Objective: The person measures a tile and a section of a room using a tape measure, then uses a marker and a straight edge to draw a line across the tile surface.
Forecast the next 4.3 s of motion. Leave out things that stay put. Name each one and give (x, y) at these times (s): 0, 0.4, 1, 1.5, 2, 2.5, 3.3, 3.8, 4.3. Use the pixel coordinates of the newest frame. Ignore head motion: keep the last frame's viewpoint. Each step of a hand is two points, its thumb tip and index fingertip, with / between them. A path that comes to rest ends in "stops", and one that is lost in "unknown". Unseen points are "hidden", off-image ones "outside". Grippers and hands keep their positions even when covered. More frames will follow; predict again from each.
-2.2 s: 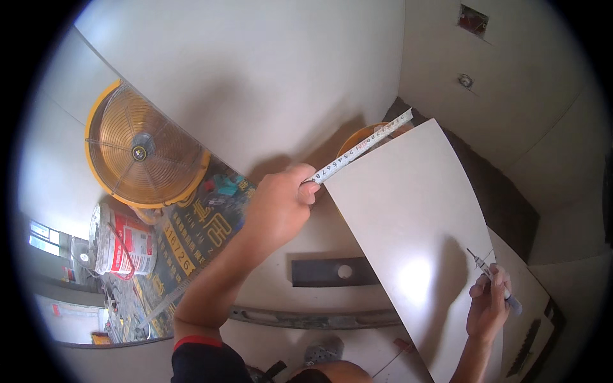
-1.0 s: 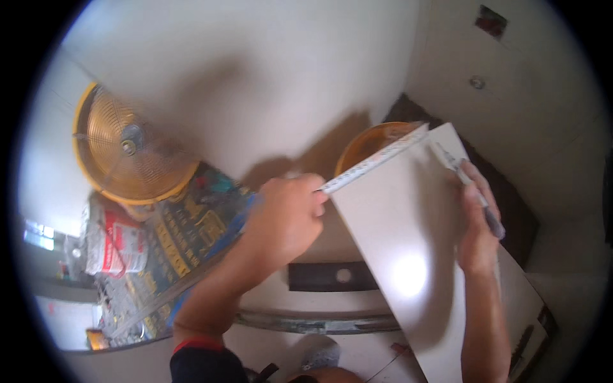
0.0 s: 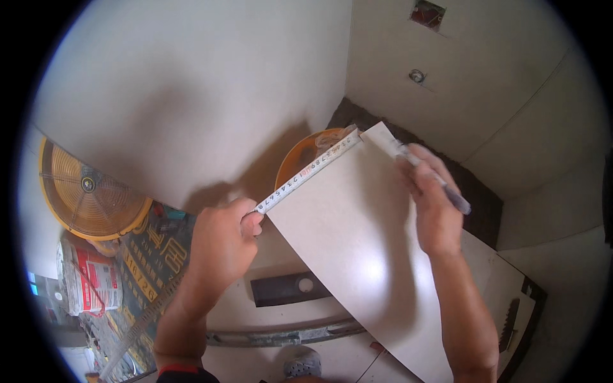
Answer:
long white measuring tape strip: (261, 208) (268, 304) (399, 347) (353, 369) (391, 272) (400, 241) (368, 243) (401, 249) (398, 242)
white marker pen: (433, 176) (497, 290) (469, 339) (525, 357) (462, 359) (470, 342) (469, 346) (468, 342) (467, 341)
left hand: (253, 217)/(252, 221) (254, 316)/(257, 317) (378, 348)/(368, 349) outside/(352, 378) (403, 279)/(418, 244) (400, 229)/(377, 174) unknown
right hand: (433, 165)/(416, 152) (500, 282)/(482, 280) (448, 348)/(448, 330) (519, 362)/(524, 356) (459, 371)/(467, 364) (460, 357)/(474, 342) stops

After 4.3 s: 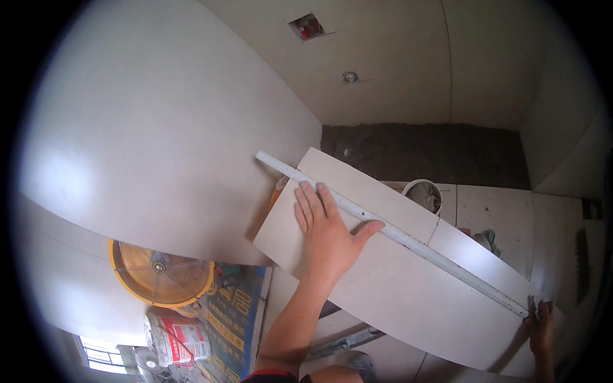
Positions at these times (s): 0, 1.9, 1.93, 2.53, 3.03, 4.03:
long white measuring tape strip: (395, 233) (400, 239) (394, 240) (395, 234) (369, 206) (395, 230)
white marker pen: (533, 306) (535, 312) (535, 311) (554, 264) (354, 174) (444, 232)
right hand: (532, 326)/(538, 308) (527, 326)/(537, 310) (527, 326)/(537, 310) (542, 278)/(540, 271) (347, 176)/(346, 171) (438, 233)/(435, 228)

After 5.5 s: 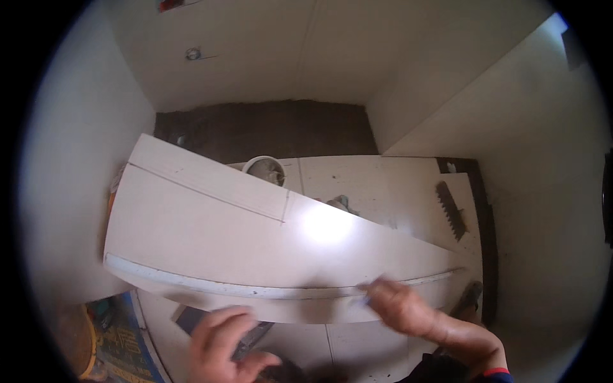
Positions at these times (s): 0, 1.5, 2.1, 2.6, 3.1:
long white measuring tape strip: (273, 292) (273, 292) (273, 292) (296, 300) (311, 218)
white marker pen: (368, 296) (379, 266) (408, 204) (416, 201) (416, 201)
left hand: (269, 343)/(248, 314) (344, 298)/(342, 281) (293, 327)/(283, 312) (309, 290)/(293, 289) (361, 308)/(339, 300)
right hand: (366, 306)/(361, 289) (398, 254)/(378, 264) (406, 206)/(414, 196) (416, 287)/(420, 250) (420, 232)/(422, 222)

